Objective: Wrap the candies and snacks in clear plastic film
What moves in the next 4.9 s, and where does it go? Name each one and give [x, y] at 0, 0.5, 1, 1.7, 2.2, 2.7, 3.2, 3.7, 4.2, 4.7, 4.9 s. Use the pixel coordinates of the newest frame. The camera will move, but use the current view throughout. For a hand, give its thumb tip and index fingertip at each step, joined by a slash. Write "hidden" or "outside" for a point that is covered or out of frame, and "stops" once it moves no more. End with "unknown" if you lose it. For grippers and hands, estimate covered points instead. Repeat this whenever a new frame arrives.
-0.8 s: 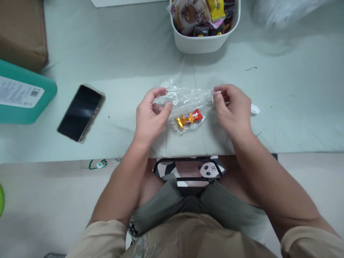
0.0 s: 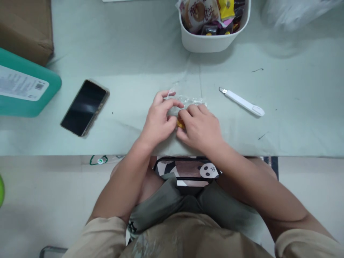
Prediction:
small red and gold wrapped candies: [181, 123] [181, 117] [210, 113] outside hidden hidden hidden hidden hidden hidden hidden
small sheet of clear plastic film: [187, 103] [187, 101] [183, 113] [187, 110] [185, 106] [182, 133] [212, 94] [209, 102] [200, 106] [201, 100] [195, 104]
left hand: [171, 117]/[182, 108] [168, 117]/[182, 107] [162, 113]/[173, 101] [169, 106]/[180, 93] [167, 105]/[177, 91] [174, 123]/[174, 112] [204, 89]/[204, 104] [185, 89]/[184, 109] [177, 71]/[178, 99] [188, 93]/[184, 103] [181, 87]/[180, 99]
right hand: [181, 125]/[181, 119] [178, 122]/[179, 120] [210, 107]/[209, 101] outside outside [184, 126]/[185, 92] [226, 82]/[221, 89] [260, 68]/[240, 90] [240, 78]/[225, 96] [238, 76]/[226, 90] [214, 98]/[212, 102]

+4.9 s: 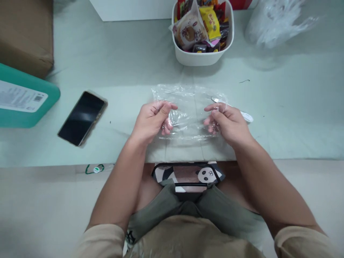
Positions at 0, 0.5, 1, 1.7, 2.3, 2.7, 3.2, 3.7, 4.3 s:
small sheet of clear plastic film: [189, 115] [192, 113] [194, 116] [193, 118] [192, 111] [193, 118] [192, 125] [203, 122] [200, 138]
left hand: [176, 100]/[176, 109] [165, 105]/[164, 108] [172, 114]/[174, 105] [162, 105]/[173, 114] [173, 110]/[166, 108] [161, 98]/[163, 115] [179, 110]/[172, 100] [191, 120]/[180, 111] [205, 129]/[203, 127]
right hand: [207, 109]/[206, 111] [222, 99]/[220, 105] [218, 107]/[218, 104] [215, 115]/[217, 120] [217, 110]/[221, 109] [227, 110]/[218, 124] [207, 131]/[200, 149] [233, 131]/[211, 141] [202, 146]/[198, 157]

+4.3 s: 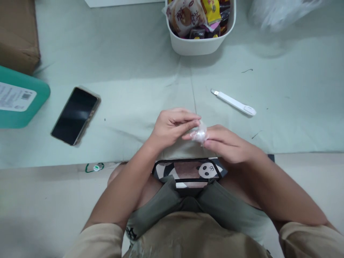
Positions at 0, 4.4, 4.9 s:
teal and clear pastry snack packet: hidden outside [68, 32]
larger sheet of clear plastic film: hidden outside [68, 32]
left hand: [204, 124]/[202, 122] outside [11, 23]/[33, 30]

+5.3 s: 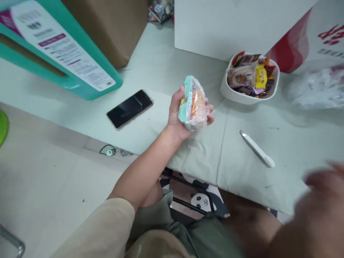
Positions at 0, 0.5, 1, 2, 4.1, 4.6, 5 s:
teal and clear pastry snack packet: [193, 105] [208, 119] [218, 123] [222, 126] hidden [210, 123] [220, 155]
white utility knife: [258, 149] [259, 140] [239, 142] [232, 140] [223, 141] [251, 146] [259, 144]
larger sheet of clear plastic film: [196, 105] [210, 116] [220, 120] [225, 124] hidden [208, 126] [216, 157]
left hand: [179, 83]/[199, 93] [204, 104]/[213, 107] [216, 119]/[218, 108] [218, 115]/[221, 115] unknown

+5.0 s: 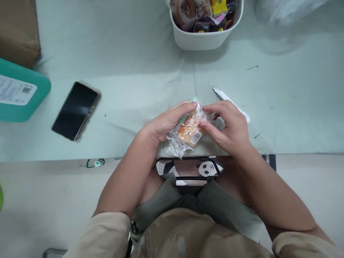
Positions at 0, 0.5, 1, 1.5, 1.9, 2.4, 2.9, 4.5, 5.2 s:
teal and clear pastry snack packet: [190, 128] [194, 130] [196, 116] [198, 113] [205, 119] [208, 120] [205, 119] hidden [185, 102]
larger sheet of clear plastic film: [187, 131] [197, 130] [200, 108] [202, 104] [210, 109] [212, 111] [216, 110] [182, 90] [183, 96]
left hand: [202, 103]/[200, 112] [207, 118]/[207, 115] [201, 98]/[201, 94] [204, 99]/[198, 89] [211, 112]/[206, 96] [211, 117]/[211, 100] [210, 111]/[207, 98] unknown
right hand: [198, 124]/[199, 113] [224, 108]/[221, 114] [233, 103]/[232, 109] [203, 118]/[209, 126] [215, 111]/[216, 116] [225, 105]/[223, 111] [242, 109]/[235, 117] [189, 132]/[192, 136] [194, 124]/[198, 123]

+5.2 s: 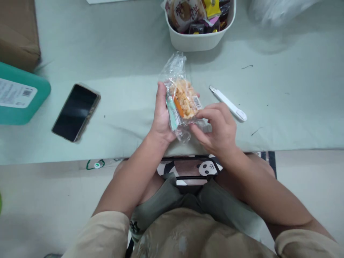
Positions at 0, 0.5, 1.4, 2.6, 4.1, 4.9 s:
teal and clear pastry snack packet: [182, 101] [178, 99] [201, 122] [205, 112] [223, 100] [231, 95]
larger sheet of clear plastic film: [181, 95] [186, 99] [211, 135] [209, 119] [203, 92] [213, 90]
left hand: [153, 78]/[183, 88] [152, 78]/[183, 86] [197, 90]/[208, 107] [203, 90]/[192, 84] [190, 100]/[186, 104] [185, 130]/[176, 135]
right hand: [192, 122]/[195, 121] [223, 112]/[222, 119] [231, 98]/[229, 106] [208, 106]/[204, 101] [231, 97]/[229, 97] [251, 85]/[234, 92]

